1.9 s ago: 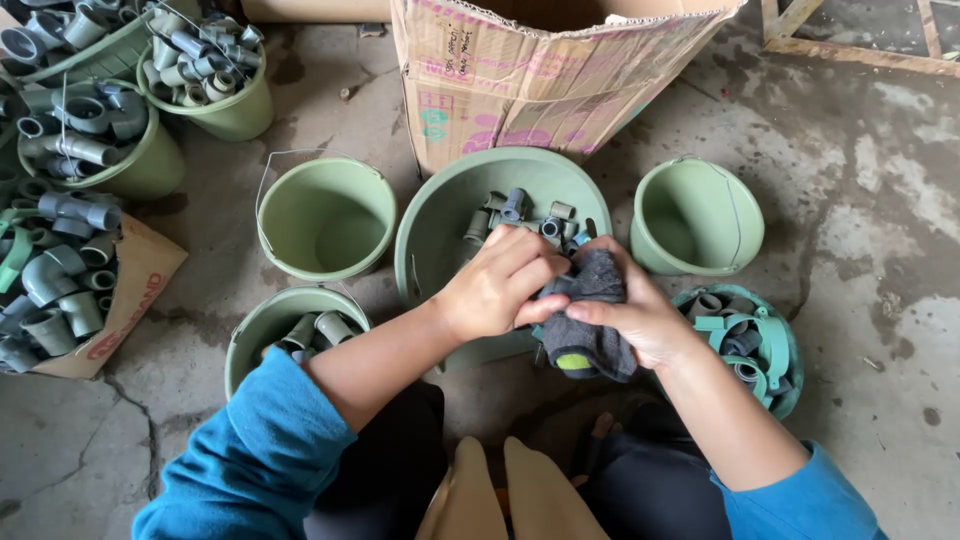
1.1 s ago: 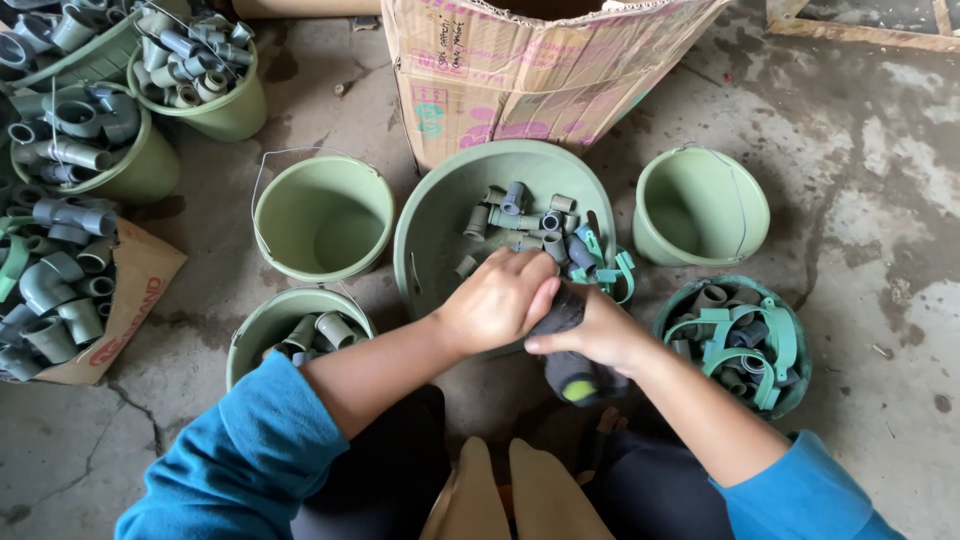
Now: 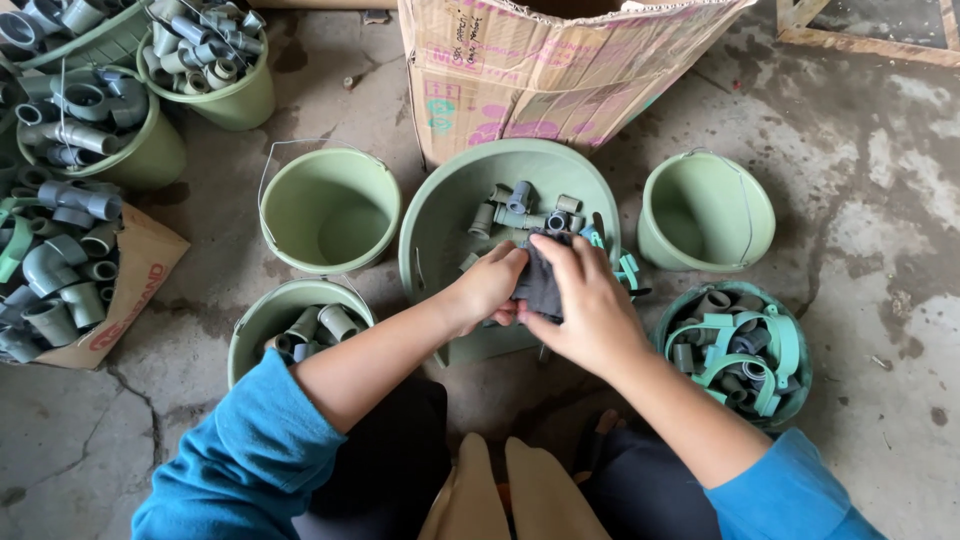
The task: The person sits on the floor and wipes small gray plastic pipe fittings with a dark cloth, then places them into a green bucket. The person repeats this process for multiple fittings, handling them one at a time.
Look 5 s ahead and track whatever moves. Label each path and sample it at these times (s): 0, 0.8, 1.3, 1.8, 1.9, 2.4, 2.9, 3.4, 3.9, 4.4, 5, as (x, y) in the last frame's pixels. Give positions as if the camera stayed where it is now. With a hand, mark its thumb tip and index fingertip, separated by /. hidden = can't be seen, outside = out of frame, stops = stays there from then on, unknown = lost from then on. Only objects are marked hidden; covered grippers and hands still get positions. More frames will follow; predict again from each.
dark gray cloth with green patch: (543, 279) (573, 260) (616, 281) (586, 294) (583, 301) (607, 326) (571, 283) (610, 321) (627, 270) (608, 281) (553, 347)
blue-gray pipe fitting: hidden (544, 265) (532, 231) (535, 287) (527, 294) (540, 286) (578, 304) (616, 321) (596, 259) (561, 262) (548, 244)
left hand: (526, 251)/(525, 259) (552, 230)/(545, 276) (551, 253)/(535, 208) (545, 237)/(550, 282) (532, 224)/(548, 292) (547, 336)/(540, 262) (552, 310)/(550, 277) (603, 314)/(589, 318) (578, 277)/(569, 276) (573, 280)/(558, 253) (561, 258)/(534, 215)
right hand: (534, 318)/(539, 239) (578, 283)/(564, 231) (598, 250)/(615, 227) (583, 279)/(569, 281) (574, 282)/(563, 287) (575, 293)/(575, 288) (549, 287)/(555, 233) (600, 241)/(548, 260) (655, 255)/(639, 197) (578, 281)/(605, 226) (519, 305)/(519, 304)

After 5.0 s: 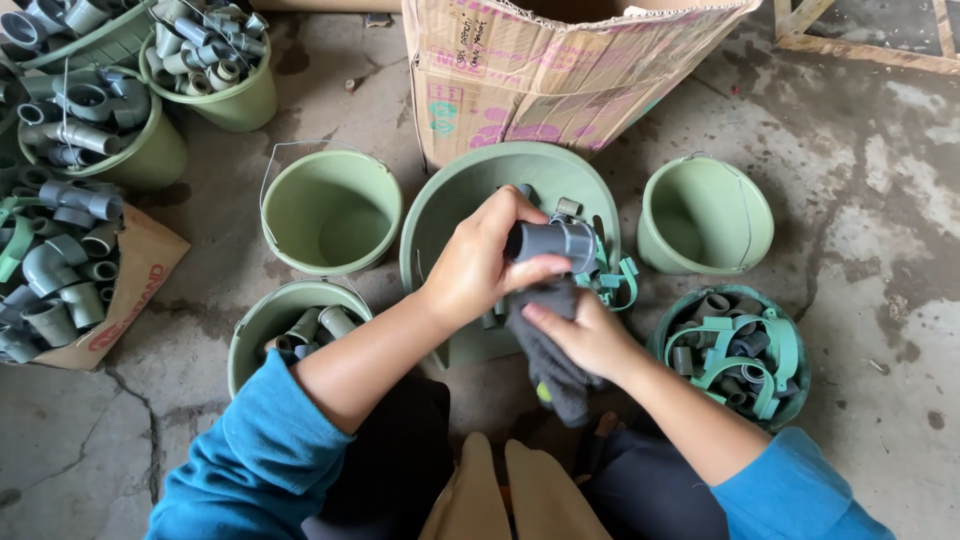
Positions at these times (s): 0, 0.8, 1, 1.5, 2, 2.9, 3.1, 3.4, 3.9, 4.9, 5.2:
dark gray cloth with green patch: (555, 348) (615, 308) (599, 297) (594, 328) (588, 276) (476, 261) (409, 284) (302, 320) (316, 334) (499, 267) (607, 279)
blue-gray pipe fitting: (552, 245) (549, 271) (547, 279) (545, 301) (514, 230) (444, 255) (386, 289) (294, 358) (298, 348) (314, 353) (314, 353)
left hand: (565, 259)/(538, 216) (564, 299)/(559, 246) (575, 315)/(558, 254) (568, 328)/(544, 280) (523, 232)/(510, 193) (428, 236)/(422, 244) (352, 255)/(371, 278) (258, 349)/(269, 357) (301, 360)/(282, 361) (484, 254)/(472, 252) (567, 233)/(563, 240)
right hand: (522, 306)/(521, 305) (590, 285)/(597, 255) (589, 285)/(588, 269) (572, 299)/(577, 270) (629, 206)/(569, 217) (455, 260)/(469, 231) (386, 303)/(391, 267) (274, 306)/(276, 291) (278, 317)/(300, 316) (501, 263)/(488, 220) (641, 256)/(613, 246)

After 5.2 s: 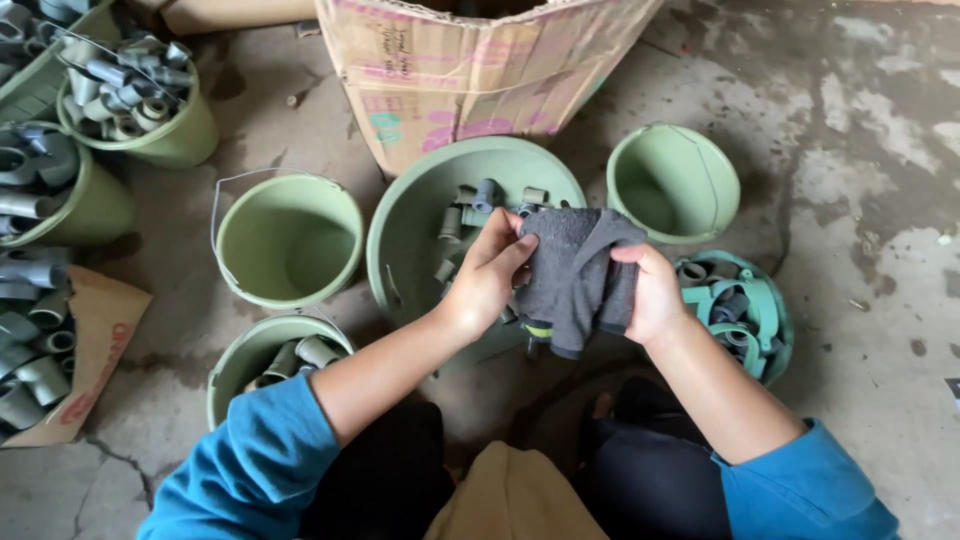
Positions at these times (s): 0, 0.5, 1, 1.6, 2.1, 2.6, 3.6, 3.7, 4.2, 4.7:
dark gray cloth with green patch: (578, 276) (650, 268) (641, 282) (638, 290) (549, 315) (566, 303) (591, 297) (588, 297) (538, 344) (599, 356)
greenish-gray pipe fitting: hidden hidden hidden (533, 238) (512, 304) (515, 302) (553, 319) (544, 317) (512, 310) (556, 348)
left hand: (529, 235)/(527, 243) (529, 241)/(518, 227) (524, 250)/(528, 229) (523, 235)/(524, 212) (511, 270)/(510, 255) (532, 301)/(514, 263) (575, 333)/(562, 289) (559, 296)/(547, 272) (501, 280)/(511, 309) (525, 350)/(527, 320)
right hand: (609, 246)/(579, 240) (682, 225)/(640, 241) (672, 252)/(641, 262) (667, 251)/(633, 263) (554, 282)/(527, 275) (537, 346)/(550, 247) (576, 258)/(566, 255) (567, 270)/(571, 254) (512, 333)/(509, 324) (565, 302)/(568, 292)

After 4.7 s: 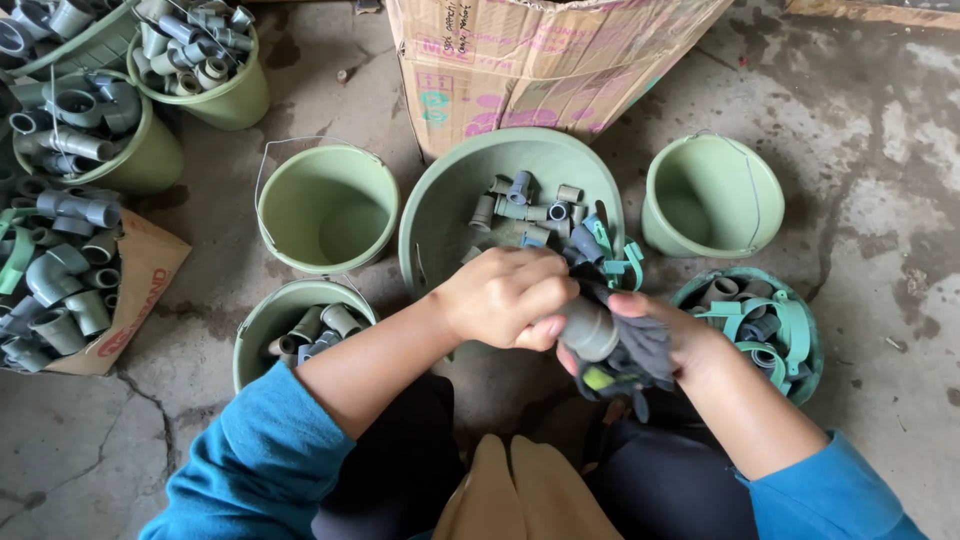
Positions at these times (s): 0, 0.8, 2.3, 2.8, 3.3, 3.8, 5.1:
dark gray cloth with green patch: (624, 348) (644, 285) (621, 383) (560, 287) (620, 290) (644, 264) (645, 275)
greenish-gray pipe fitting: (586, 328) (567, 274) (583, 376) (563, 327) (550, 293) (555, 287) (579, 277)
left hand: (556, 324)/(559, 299) (558, 261)/(553, 208) (560, 398)/(595, 335) (554, 275)/(542, 260) (551, 278)/(546, 327) (551, 251)/(543, 297) (571, 298)/(572, 254)
right hand: (596, 290)/(600, 282) (611, 284)/(631, 238) (565, 337)/(580, 224) (567, 310)/(558, 224) (576, 312)/(584, 252) (609, 249)/(638, 212) (625, 256)/(632, 214)

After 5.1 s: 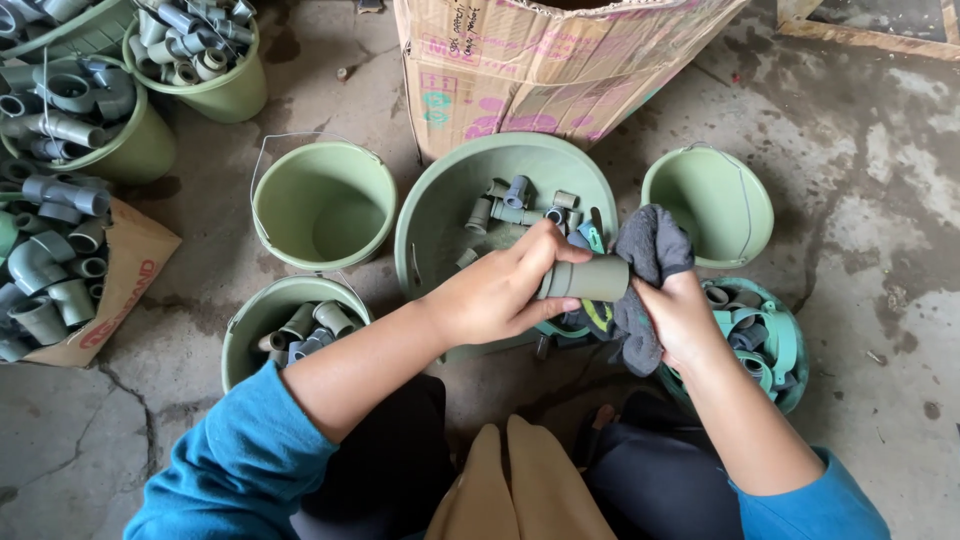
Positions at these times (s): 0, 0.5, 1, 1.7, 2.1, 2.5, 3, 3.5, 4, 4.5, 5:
dark gray cloth with green patch: (645, 279) (628, 289) (577, 367) (640, 268) (654, 267) (639, 272) (644, 295) (613, 323) (621, 311) (621, 303) (604, 234)
greenish-gray pipe fitting: (583, 279) (561, 296) (534, 317) (564, 250) (537, 239) (562, 281) (567, 281) (542, 314) (558, 302) (556, 288) (532, 264)
left hand: (575, 299)/(577, 256) (554, 294)/(560, 242) (547, 263)/(539, 342) (572, 264)/(560, 250) (543, 255)/(526, 215) (565, 289)/(568, 269) (572, 301)/(577, 260) (556, 268)/(555, 337) (550, 257)/(553, 323) (552, 237)/(549, 292) (494, 257)/(496, 262)
right hand: (625, 260)/(633, 219) (593, 292)/(608, 266) (565, 329)/(560, 326) (600, 275)/(614, 256) (640, 237)/(640, 229) (596, 302)/(621, 236) (598, 298)/(619, 259) (574, 302)/(583, 292) (578, 316)/(592, 277) (569, 290)/(593, 271) (598, 229)/(592, 197)

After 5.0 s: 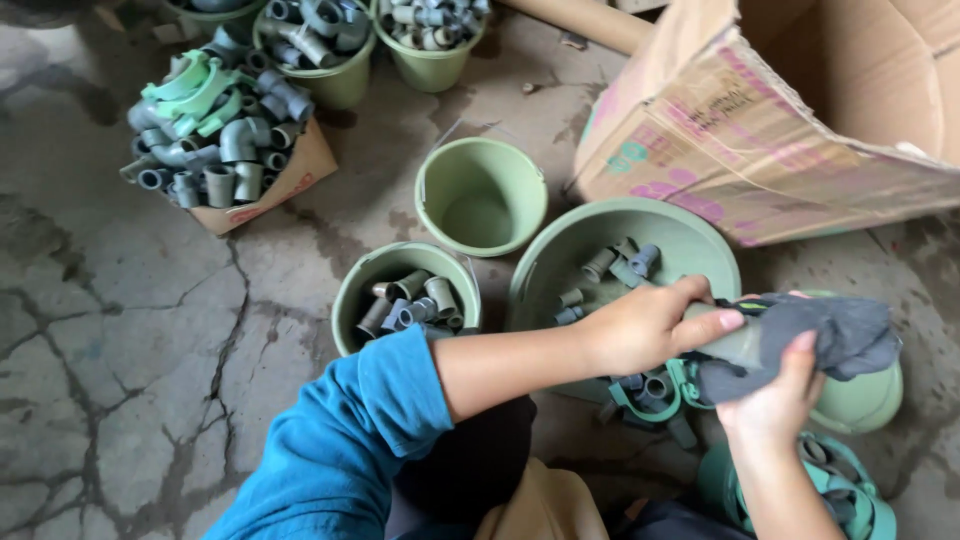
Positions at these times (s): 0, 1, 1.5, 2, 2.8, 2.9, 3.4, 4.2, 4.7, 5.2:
dark gray cloth with green patch: (802, 342) (436, 270) (458, 280) (645, 324) (745, 390) (739, 386) (751, 359) (767, 399) (690, 414) (707, 399)
greenish-gray pipe fitting: (726, 337) (381, 307) (382, 315) (392, 309) (392, 309) (392, 309) (392, 309) (392, 309) (392, 309) hidden
left hand: (734, 320)/(699, 320) (387, 328)/(362, 311) (401, 322)/(376, 305) (604, 318)/(601, 293) (753, 351)/(706, 333) (771, 388)/(714, 348) (731, 342)/(720, 293) (740, 403)/(756, 361) (643, 307)/(642, 290) (661, 309)/(668, 293)
right hand: (806, 336)/(798, 303) (404, 263)/(421, 263) (414, 281)/(448, 279) (672, 298)/(664, 293) (752, 375)/(750, 360) (735, 374)/(733, 358) (902, 367)/(756, 294) (820, 373)/(755, 352) (725, 385)/(678, 390) (745, 372)/(697, 371)

